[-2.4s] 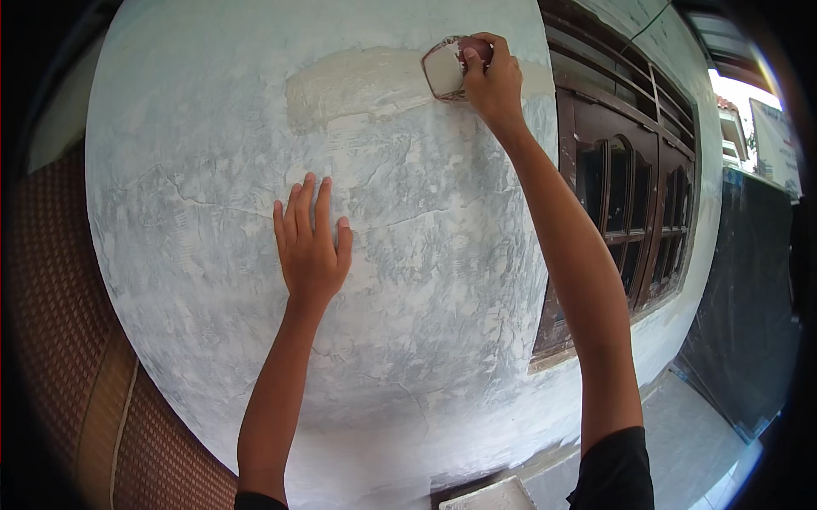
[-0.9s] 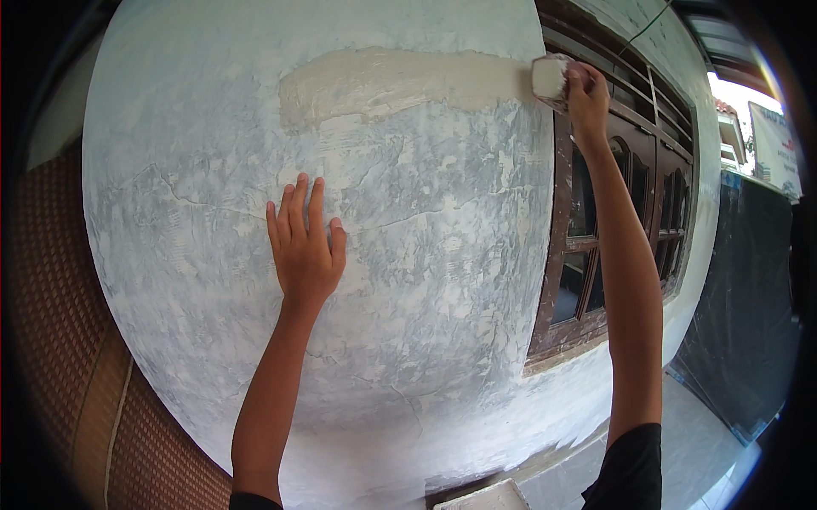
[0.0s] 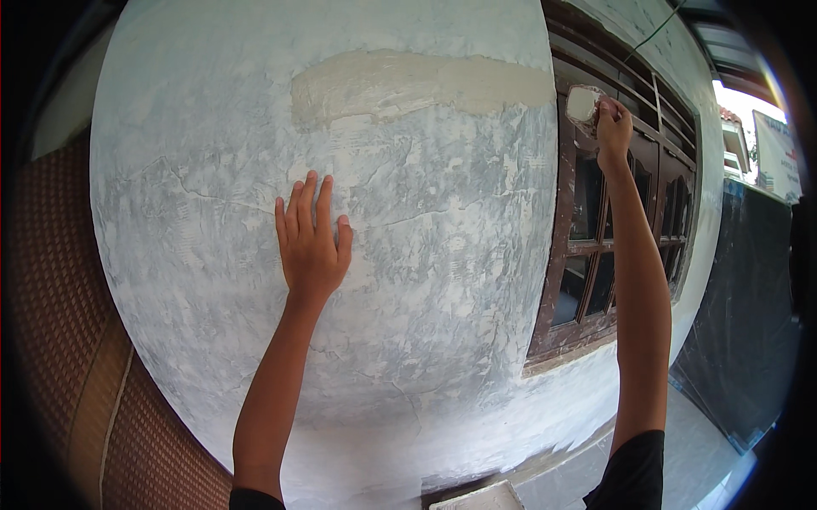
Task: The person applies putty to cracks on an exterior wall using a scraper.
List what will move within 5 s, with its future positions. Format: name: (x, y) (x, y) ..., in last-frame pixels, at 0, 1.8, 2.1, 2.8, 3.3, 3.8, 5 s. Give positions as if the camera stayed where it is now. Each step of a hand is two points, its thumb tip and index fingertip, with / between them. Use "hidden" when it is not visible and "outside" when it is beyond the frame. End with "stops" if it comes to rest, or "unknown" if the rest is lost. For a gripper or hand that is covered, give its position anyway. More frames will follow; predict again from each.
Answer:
maroon putty scraper: (591, 110) (352, 93) (390, 81) (339, 94) (357, 76) (399, 75) (400, 90)
left hand: (336, 219)/(328, 180) (255, 230)/(241, 193) unknown
right hand: (601, 101)/(608, 99) (361, 78)/(373, 63) (398, 64)/(409, 53) (357, 74)/(366, 57) (378, 56)/(391, 45) (410, 58)/(423, 47) (421, 74)/(431, 62)

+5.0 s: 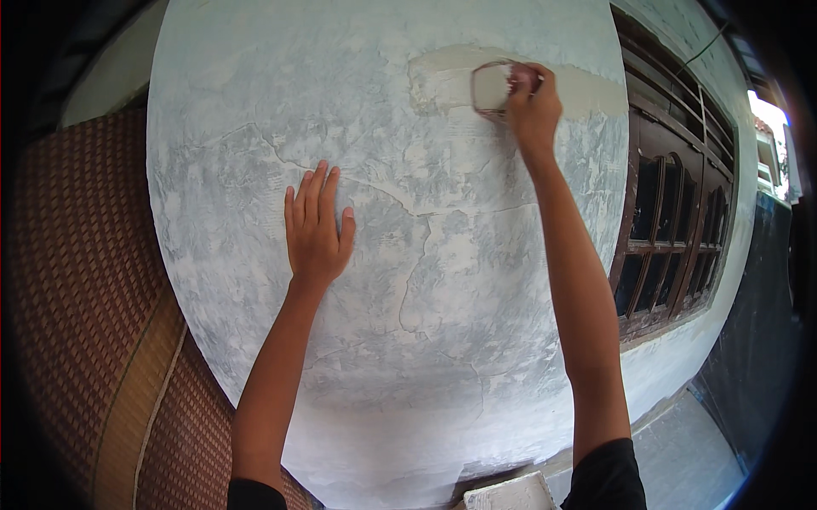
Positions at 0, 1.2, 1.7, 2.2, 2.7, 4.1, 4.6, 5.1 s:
maroon putty scraper: (503, 88) (571, 93) (479, 68) (563, 75) (596, 116) outside (503, 509) outside
right hand: (524, 77)/(532, 66) (586, 86)/(592, 79) (502, 53)/(508, 42) (584, 70)/(588, 64) (613, 109)/(619, 106) outside/(526, 508) (509, 506)/(509, 501) outside

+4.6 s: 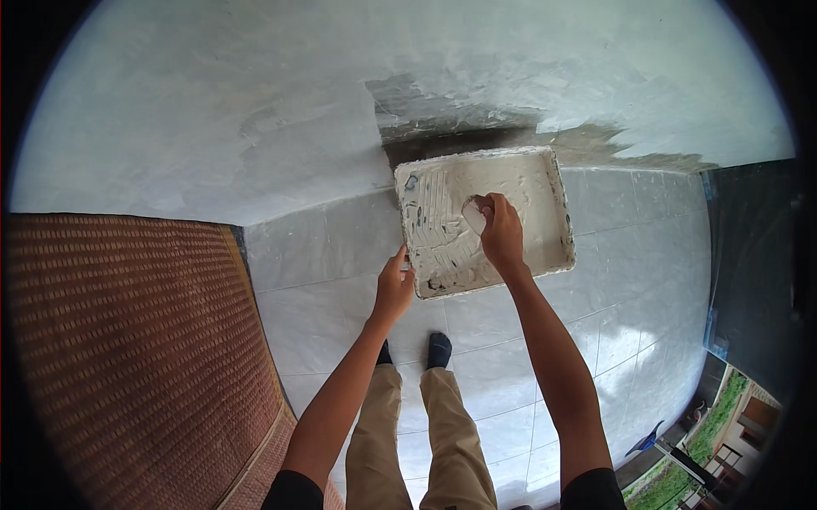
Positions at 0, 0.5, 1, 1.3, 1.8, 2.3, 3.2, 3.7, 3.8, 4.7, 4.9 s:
maroon putty scraper: (477, 214) (459, 239) (448, 252) (446, 252) (437, 252) (446, 264) hidden hidden hidden hidden hidden
right hand: (489, 209)/(489, 199) (470, 229)/(471, 220) (459, 244)/(464, 233) (455, 243)/(460, 234) (449, 241)/(451, 235) (457, 253)/(453, 247) unknown

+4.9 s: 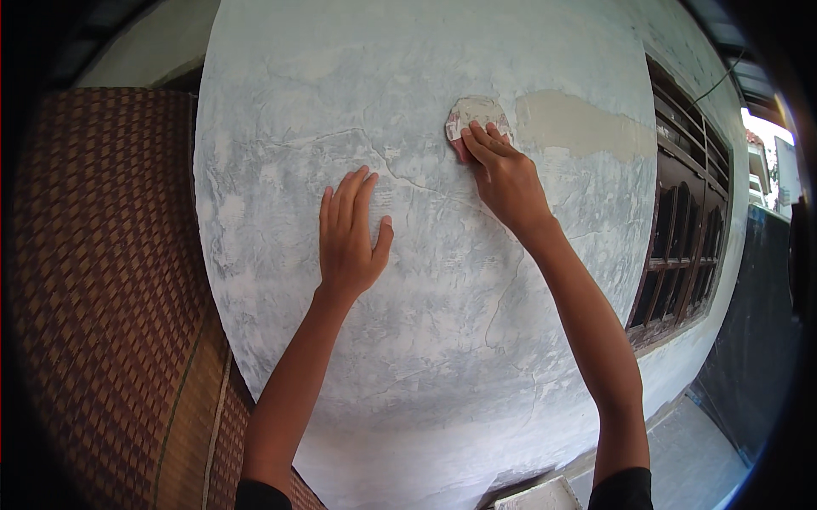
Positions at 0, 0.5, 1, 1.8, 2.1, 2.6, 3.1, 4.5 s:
maroon putty scraper: (476, 126) (479, 156) (500, 154) (552, 90) (517, 97) (571, 116) (582, 126) (572, 127)
right hand: (480, 160)/(468, 130) (490, 191)/(471, 167) (514, 158)/(509, 147) (554, 76)/(558, 81) (528, 83)/(535, 84) (572, 102)/(573, 105) (579, 112)/(577, 115) (579, 121)/(589, 115)

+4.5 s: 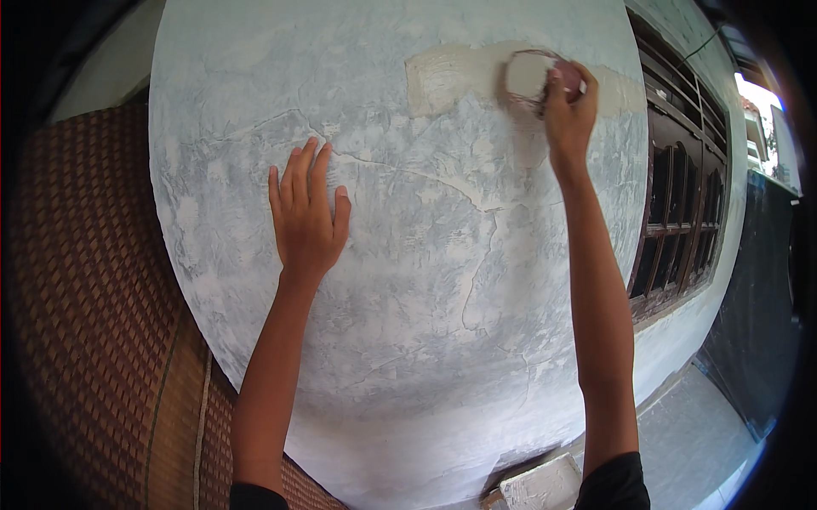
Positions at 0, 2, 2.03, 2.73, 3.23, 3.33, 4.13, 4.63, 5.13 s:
maroon putty scraper: (541, 80) (488, 50) (508, 51) (482, 56) (490, 67) (544, 73) (563, 86) (519, 77) (460, 81)
right hand: (548, 72)/(560, 66) (492, 35)/(500, 22) (517, 37)/(525, 27) (512, 42)/(517, 28) (519, 52)/(525, 40) (556, 59)/(563, 51) (573, 74)/(580, 68) (538, 68)/(544, 57) (492, 63)/(499, 48)

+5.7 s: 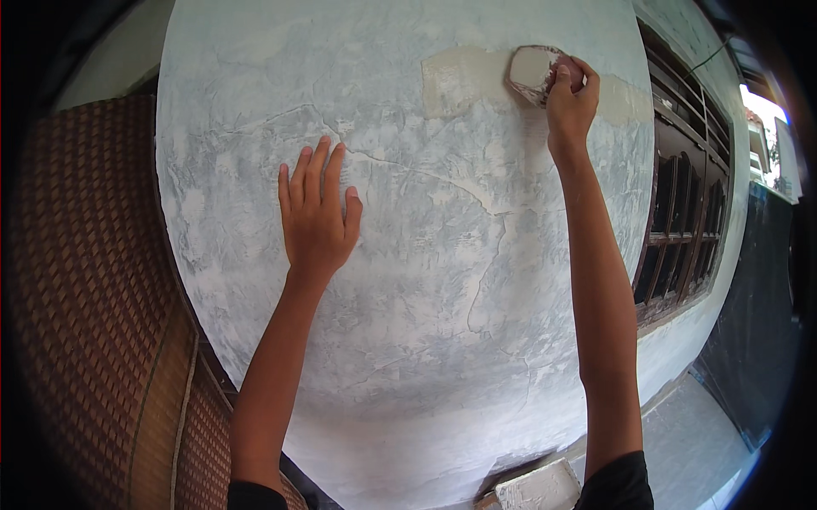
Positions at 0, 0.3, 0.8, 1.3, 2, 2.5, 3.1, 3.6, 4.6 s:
maroon putty scraper: (543, 75) (525, 65) (531, 60) (486, 65) (488, 74) (548, 91) (485, 73) (451, 64) (494, 66)
right hand: (552, 63)/(558, 55) (537, 52)/(544, 44) (549, 49)/(555, 43) (516, 47)/(523, 35) (518, 56)/(523, 44) (561, 81)/(567, 74) (514, 58)/(521, 44) (471, 45)/(475, 28) (510, 48)/(515, 35)

